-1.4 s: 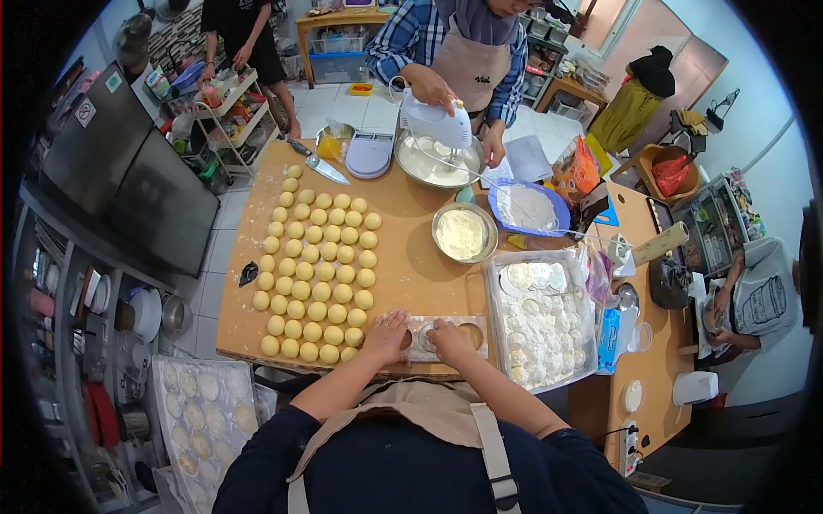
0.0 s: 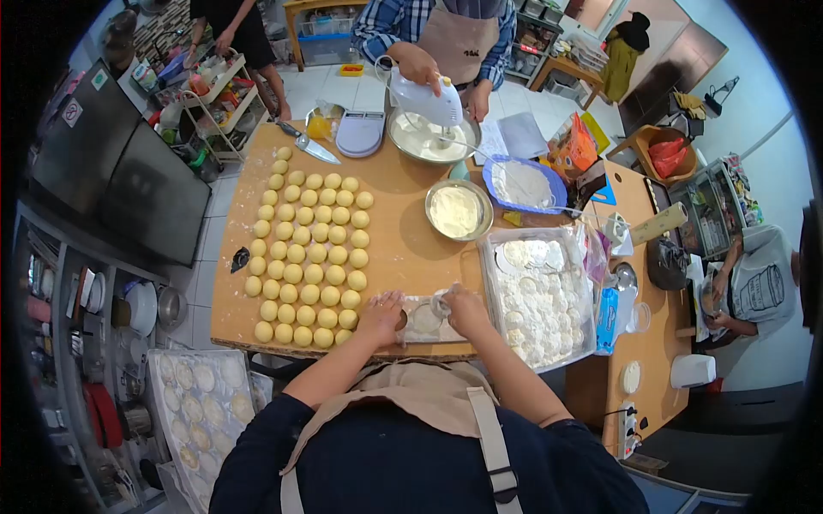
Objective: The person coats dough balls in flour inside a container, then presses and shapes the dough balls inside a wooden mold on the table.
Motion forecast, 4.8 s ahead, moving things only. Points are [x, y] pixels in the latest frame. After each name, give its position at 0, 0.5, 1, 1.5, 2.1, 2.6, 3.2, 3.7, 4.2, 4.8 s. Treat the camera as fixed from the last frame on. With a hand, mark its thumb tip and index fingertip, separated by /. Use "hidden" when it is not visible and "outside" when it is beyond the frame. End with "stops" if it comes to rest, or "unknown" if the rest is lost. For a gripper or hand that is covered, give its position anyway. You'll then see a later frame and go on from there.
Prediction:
small round flour-dusted dough press: [441, 305] [425, 317] [422, 319] [425, 319] [423, 319] [444, 307] [424, 320] stops
right hand: [454, 314]/[446, 303] [437, 323]/[431, 319] [433, 322]/[429, 320] [436, 325]/[431, 323] [433, 322]/[429, 320] [454, 314]/[447, 307] [436, 323]/[429, 320] stops

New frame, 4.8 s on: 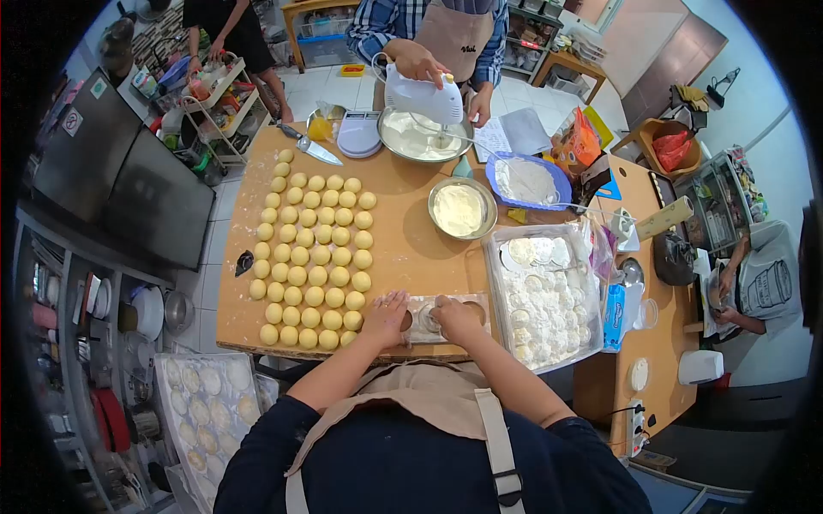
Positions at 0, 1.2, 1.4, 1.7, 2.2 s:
small round flour-dusted dough press: [432, 317] [430, 319] [430, 319] [448, 295] [427, 318]
right hand: [443, 322]/[435, 319] [438, 322]/[434, 319] [442, 323]/[436, 323] [460, 301]/[453, 298] [437, 322]/[435, 322]

